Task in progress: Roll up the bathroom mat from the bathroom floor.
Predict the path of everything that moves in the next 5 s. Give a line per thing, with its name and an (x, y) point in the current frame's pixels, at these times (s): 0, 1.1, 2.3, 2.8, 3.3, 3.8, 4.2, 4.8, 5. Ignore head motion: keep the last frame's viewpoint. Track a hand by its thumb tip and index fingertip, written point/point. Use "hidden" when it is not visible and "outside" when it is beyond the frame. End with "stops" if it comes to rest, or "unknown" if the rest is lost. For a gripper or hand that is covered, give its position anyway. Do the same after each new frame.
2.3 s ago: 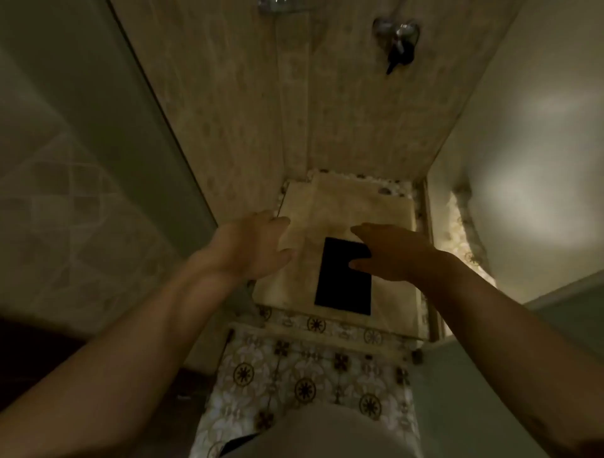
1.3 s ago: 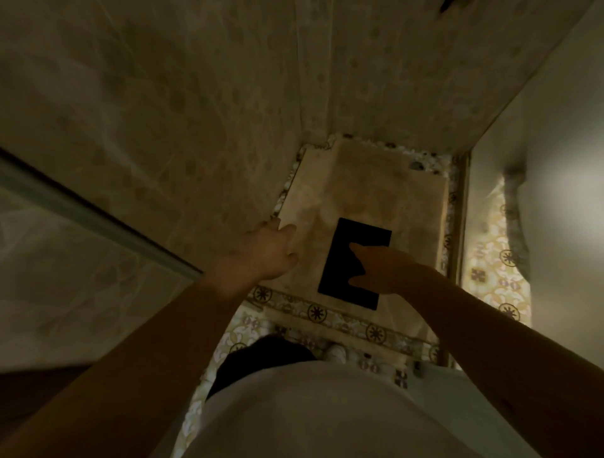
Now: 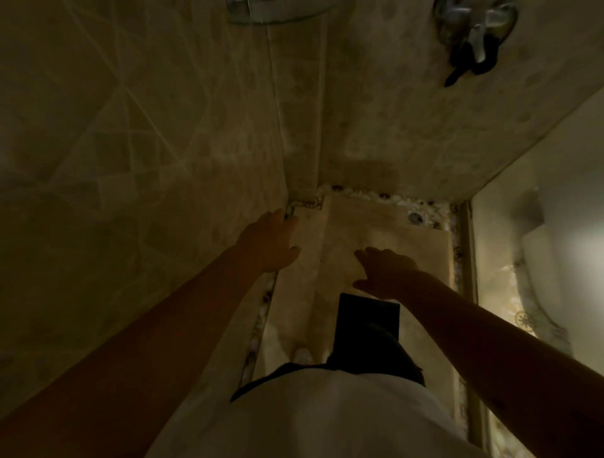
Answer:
black rubber bath mat: (369, 326) (369, 326) (369, 326) (369, 326) (369, 326) (369, 326) (369, 326) (368, 343) (368, 344)
left hand: (299, 245)/(293, 212) (396, 141)/(409, 122) (533, 205)/(569, 220) (522, 261)/(543, 298) (485, 265)/(488, 300) (415, 288)/(416, 311) (392, 301)/(390, 322) (391, 307)/(383, 313) (390, 309)/(382, 315)
right hand: (352, 282)/(355, 248) (408, 181)/(421, 176) (489, 237)/(498, 258) (461, 265)/(452, 286) (424, 255)/(412, 267) (381, 278)/(372, 292) (364, 293)/(360, 310) (356, 302)/(355, 308) (353, 303)/(356, 308)

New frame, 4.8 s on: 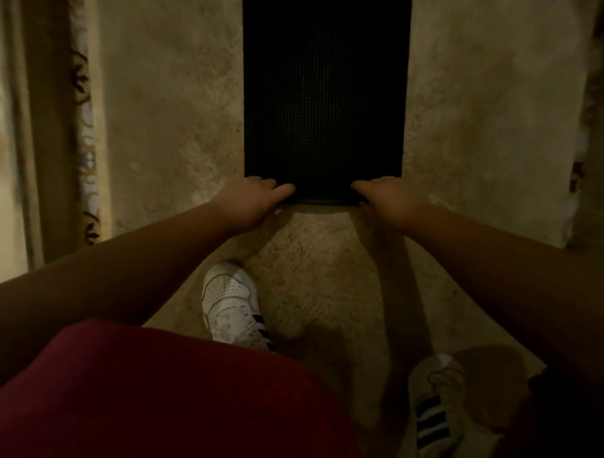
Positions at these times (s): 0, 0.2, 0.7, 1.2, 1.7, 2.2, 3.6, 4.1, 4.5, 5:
black rubber bath mat: (326, 96) (327, 94) (331, 84) (330, 79) (329, 88) (330, 88) (333, 80) (332, 87) (323, 104) (325, 100)
left hand: (268, 204)/(287, 185) (269, 198)/(288, 181) (277, 195)/(283, 182) (274, 196)/(291, 174) (282, 189)/(290, 180) (271, 189)/(290, 162) (279, 187)/(284, 156) (277, 175)/(278, 165) (282, 192)/(281, 173) (286, 194)/(288, 156)
right hand: (362, 203)/(357, 189) (370, 197)/(359, 188) (368, 208)/(359, 185) (380, 195)/(364, 178) (371, 195)/(360, 182) (376, 193)/(365, 172) (377, 186)/(370, 165) (367, 183)/(367, 168) (368, 190)/(367, 171) (372, 185)/(362, 158)

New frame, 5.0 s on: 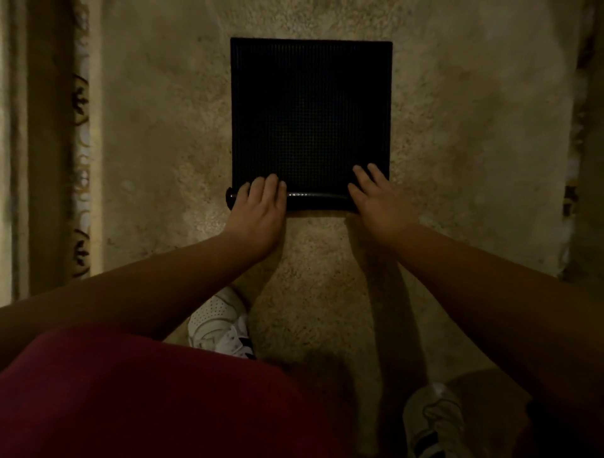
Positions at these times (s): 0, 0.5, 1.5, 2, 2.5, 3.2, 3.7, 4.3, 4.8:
black rubber bath mat: (311, 127) (310, 123) (312, 142) (312, 138) (313, 135) (302, 166) (303, 163) (303, 157) (306, 173)
left hand: (276, 216)/(279, 178) (281, 199)/(284, 177) (289, 207)/(284, 191) (292, 202)/(303, 173) (291, 193)/(304, 160) (298, 214)/(295, 191) (291, 210)/(296, 188) (290, 202)/(299, 166) (289, 206)/(300, 177)
right hand: (362, 207)/(353, 180) (368, 200)/(358, 187) (366, 215)/(360, 206) (355, 198)/(353, 176) (362, 194)/(364, 181) (356, 216)/(349, 190) (348, 205)/(344, 182) (356, 184)/(343, 162) (347, 210)/(343, 182)

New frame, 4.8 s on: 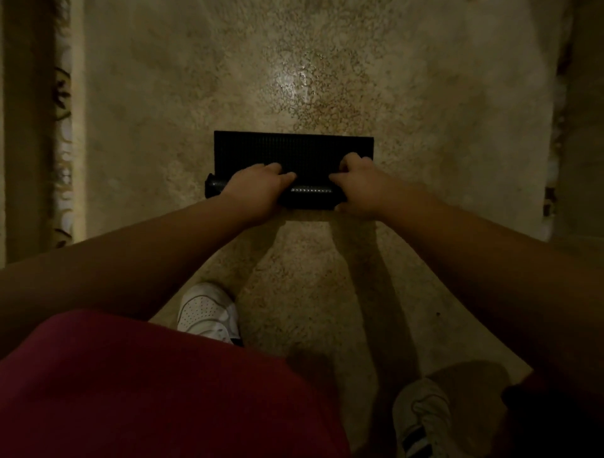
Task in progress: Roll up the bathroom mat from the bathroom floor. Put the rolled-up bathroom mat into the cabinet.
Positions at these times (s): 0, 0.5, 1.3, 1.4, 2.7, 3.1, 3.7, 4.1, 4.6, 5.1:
black rubber bath mat: (298, 173) (299, 175) (294, 164) (294, 163) (302, 157) (295, 152) (293, 140) (303, 5) hidden hidden
left hand: (282, 205)/(292, 177) (284, 211)/(288, 165) (277, 183)/(278, 146) (278, 181)/(277, 147) (256, 180)/(262, 130) (234, 173)/(230, 136) (207, 150)/(208, 120) outside unknown
right hand: (339, 210)/(335, 182) (336, 204)/(332, 173) (338, 185)/(337, 160) (344, 187)/(340, 152) (358, 174)/(354, 141) (359, 175)/(358, 129) (374, 158)/(373, 124) (473, 41)/outside unknown

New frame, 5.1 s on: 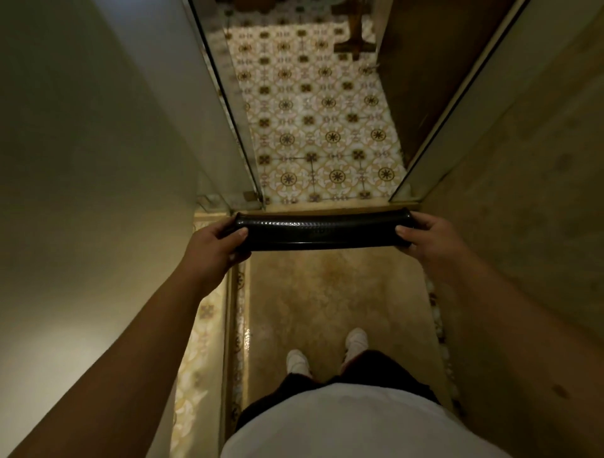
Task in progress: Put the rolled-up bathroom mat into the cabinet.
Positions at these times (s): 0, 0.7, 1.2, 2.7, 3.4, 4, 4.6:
black rubber bath mat: (323, 231) (380, 184) (354, 115) outside outside outside outside
left hand: (244, 233)/(246, 219) (302, 195)/(302, 178) (292, 121)/(294, 102) outside outside outside outside
right hand: (395, 230)/(392, 215) (448, 177)/(444, 161) (418, 115)/(417, 100) outside outside outside outside

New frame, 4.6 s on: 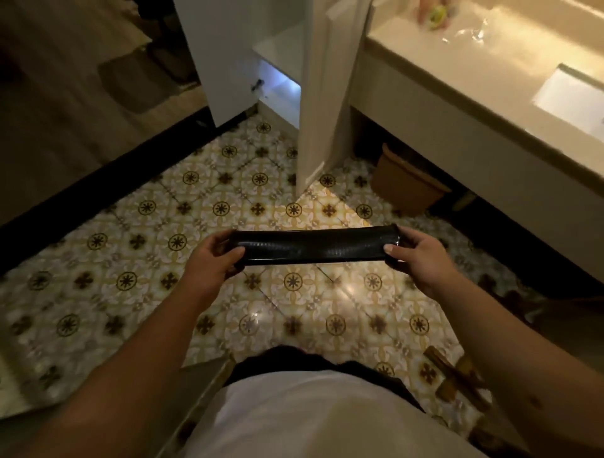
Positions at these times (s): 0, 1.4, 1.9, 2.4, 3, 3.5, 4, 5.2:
black rubber bath mat: (315, 246) (194, 119) (146, 78) (136, 30) outside outside outside (279, 91)
left hand: (241, 248)/(235, 229) (142, 155)/(125, 147) (91, 106)/(74, 94) (84, 44)/(71, 37) outside outside outside (260, 76)/(264, 74)
right hand: (383, 248)/(382, 229) (238, 93)/(228, 81) (194, 60)/(188, 51) (181, 22)/(175, 9) outside (232, 4)/outside (263, 6)/(273, 1) (294, 104)/(304, 104)

